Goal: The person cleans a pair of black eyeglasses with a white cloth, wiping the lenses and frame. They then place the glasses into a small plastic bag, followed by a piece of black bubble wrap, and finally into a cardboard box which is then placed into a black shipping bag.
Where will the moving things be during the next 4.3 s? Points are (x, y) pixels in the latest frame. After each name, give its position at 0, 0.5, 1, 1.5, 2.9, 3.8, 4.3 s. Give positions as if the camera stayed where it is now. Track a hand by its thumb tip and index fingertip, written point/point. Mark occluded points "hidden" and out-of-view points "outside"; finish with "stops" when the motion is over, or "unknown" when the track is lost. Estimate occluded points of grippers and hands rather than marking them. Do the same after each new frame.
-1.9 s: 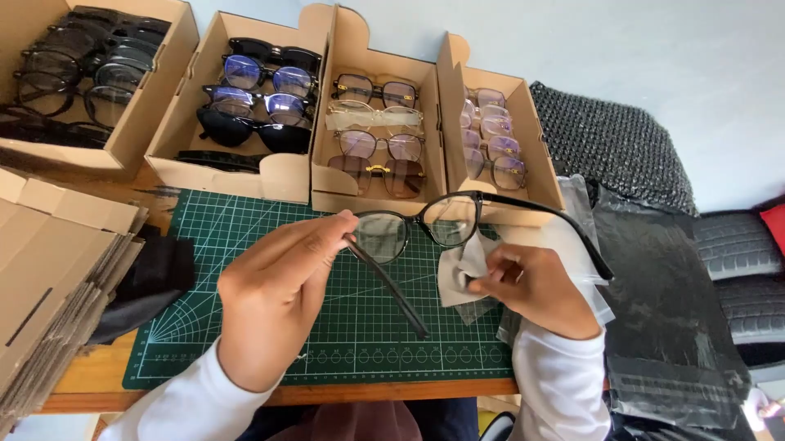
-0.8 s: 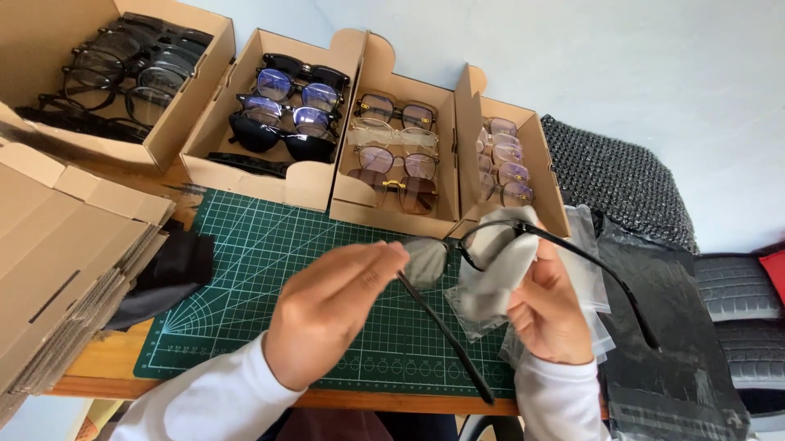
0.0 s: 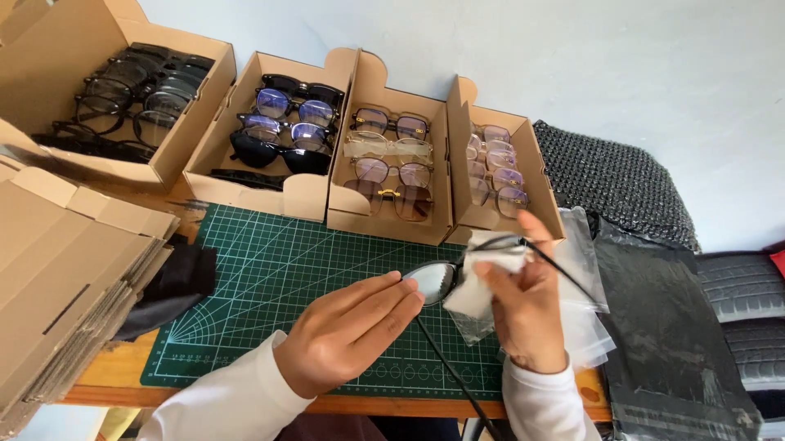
black eyeglasses: (462, 265) (451, 265) (453, 265) (460, 270) (448, 277) (463, 272) (454, 278)
white cleaning cloth: (483, 277) (478, 281) (472, 286) (473, 294) (467, 297) (488, 288) (470, 303)
left hand: (418, 313)/(423, 300) (391, 300)/(396, 281) (396, 303)/(403, 284) (400, 307)/(410, 288) (383, 287)/(392, 272) (393, 302)/(401, 288) (393, 305)/(401, 289)
right hand: (480, 269)/(517, 215) (506, 258)/(551, 222) (475, 264)/(545, 215) (475, 268)/(546, 212) (463, 272)/(543, 209) (519, 257)/(591, 219) (464, 277)/(543, 206)

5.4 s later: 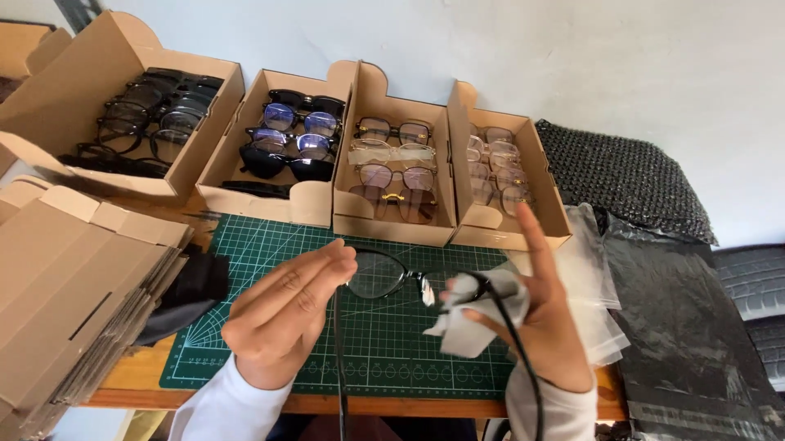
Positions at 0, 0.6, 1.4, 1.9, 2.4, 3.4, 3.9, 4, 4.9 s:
black eyeglasses: (415, 274) (423, 244) (440, 258) (454, 262) (460, 270) (468, 275) (465, 269) (464, 269) (470, 271)
white cleaning cloth: (481, 312) (497, 294) (429, 315) (456, 320) (418, 318) (437, 296) stops
left hand: (353, 268)/(350, 263) (337, 298)/(337, 278) (368, 291)/(369, 278) (374, 288)/(388, 281) (382, 308)/(402, 297) (410, 310)/(412, 304) (405, 307)/(405, 301) (403, 306)/(403, 301) (411, 312)/(410, 306)
right hand: (461, 318)/(520, 206) (519, 304)/(535, 228) (452, 313)/(465, 248) (480, 305)/(461, 293) (408, 316)/(446, 290) (414, 298)/(475, 256) (417, 297)/(475, 251) (436, 284)/(495, 247) (426, 291)/(507, 239)

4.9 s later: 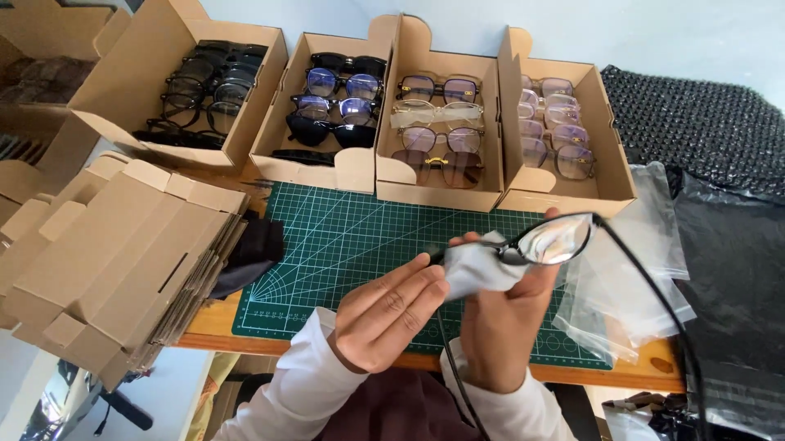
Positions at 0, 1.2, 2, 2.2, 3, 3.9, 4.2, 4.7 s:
black eyeglasses: (509, 247) (492, 256) (509, 233) (513, 236) (518, 251) (506, 250) (517, 267) (506, 256)
white cleaning cloth: (478, 267) (585, 266) (495, 278) (484, 257) (487, 259) (461, 270) (475, 275) (466, 271)
left hand: (446, 286)/(444, 281) (431, 283)/(428, 276) (439, 281)/(444, 271) (451, 288)/(450, 275) (459, 286)/(461, 277) (425, 283)/(434, 268) (455, 295)/(454, 287) (445, 296)/(447, 283)
right hand: (464, 265)/(553, 211) (587, 239)/(633, 232) (510, 264)/(479, 241) (486, 271)/(470, 234) (467, 274)/(479, 260) (466, 282)/(455, 255) (459, 281)/(474, 262) (454, 273)/(451, 255)

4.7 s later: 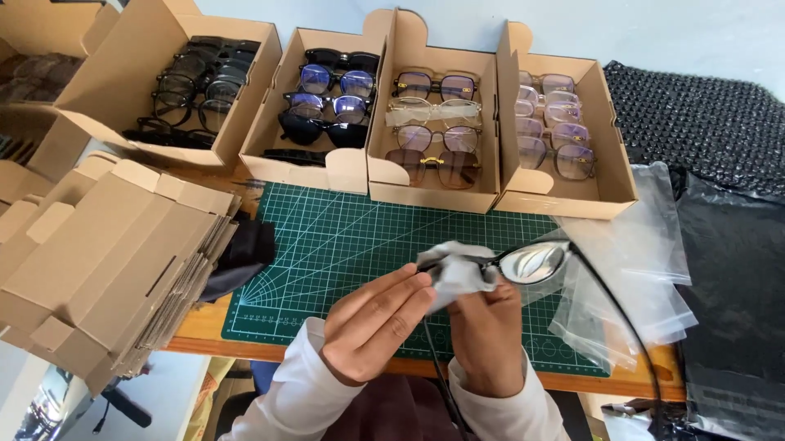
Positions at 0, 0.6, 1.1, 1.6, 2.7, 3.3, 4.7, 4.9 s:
black eyeglasses: (495, 261) (470, 261) (420, 241) (451, 276) (445, 282) (432, 277) (422, 249) (412, 246)
white cleaning cloth: (457, 274) (434, 296) (575, 259) (534, 265) (550, 276) (509, 263) (476, 347) (460, 328)
left hand: (433, 302)/(433, 290) (415, 297)/(413, 285) (347, 263)/(352, 251) (388, 295)/(398, 281) (384, 302)/(388, 288) (371, 295)/(380, 288) (382, 304)/(389, 289) (382, 297)/(386, 283)
right hand: (445, 276)/(442, 257) (428, 289)/(414, 281) (554, 262)/(549, 255) (521, 258)/(510, 251) (526, 262)/(516, 256) (501, 259)/(490, 288) (475, 328)/(435, 291) (493, 355)/(415, 298)

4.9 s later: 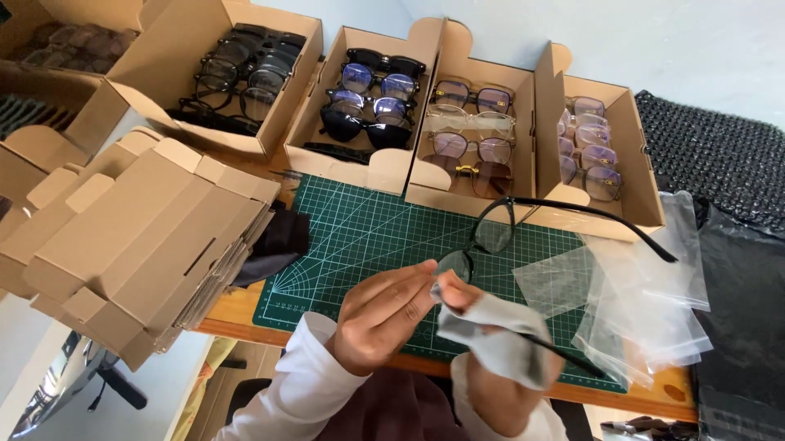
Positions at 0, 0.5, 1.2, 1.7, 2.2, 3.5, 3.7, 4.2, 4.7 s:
black eyeglasses: (470, 249) (476, 252) (486, 309) (478, 302) (480, 271) (531, 300) stops
white cleaning cloth: (497, 333) (478, 332) (607, 315) (572, 294) (578, 291) (572, 286) (563, 278) (560, 284) (566, 302)
left hand: (434, 295)/(442, 282) (441, 305)/(444, 288) (404, 267)/(425, 242) (403, 280)/(418, 266) (401, 271)/(410, 248) (464, 307)/(467, 292) (463, 305)/(465, 289) (454, 298)/(458, 285) (457, 300)/(457, 289)
right hand: (527, 362)/(454, 300) (493, 332)/(461, 304) (616, 313)/(592, 307) (583, 296)/(558, 271) (625, 321)/(605, 295) (588, 282)/(641, 306) (574, 266)/(600, 313) (592, 281)/(643, 282) (565, 296)/(636, 263)

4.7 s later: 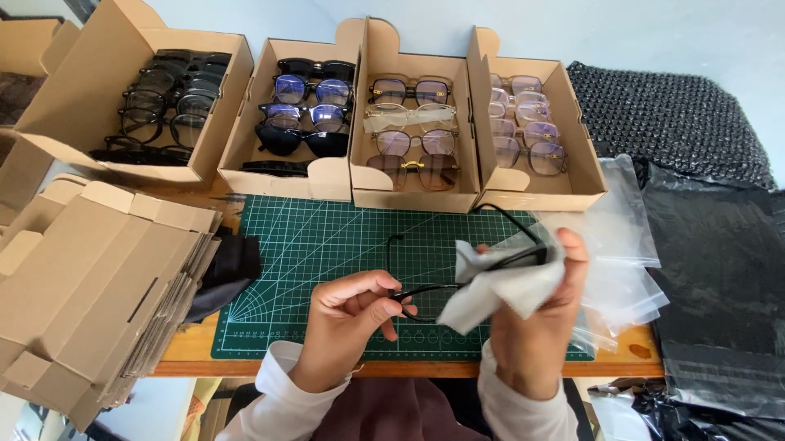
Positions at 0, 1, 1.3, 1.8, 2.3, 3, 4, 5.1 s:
white cleaning cloth: (503, 284) (510, 289) (491, 296) (505, 289) (495, 292) (503, 288) (432, 320) (426, 293)
left hand: (398, 301)/(398, 289) (398, 303)/(398, 291) (393, 301)/(393, 290) (390, 298)/(393, 286) (386, 293)/(389, 276) (393, 292)/(395, 279) (390, 291)/(395, 278) (392, 286)/(397, 271)
right hand: (500, 279)/(562, 236) (528, 266)/(604, 227) (508, 271)/(607, 222) (531, 264)/(613, 219) (523, 271)/(600, 225) (526, 270)/(599, 226) (426, 331)/(506, 260) (427, 278)/(482, 239)

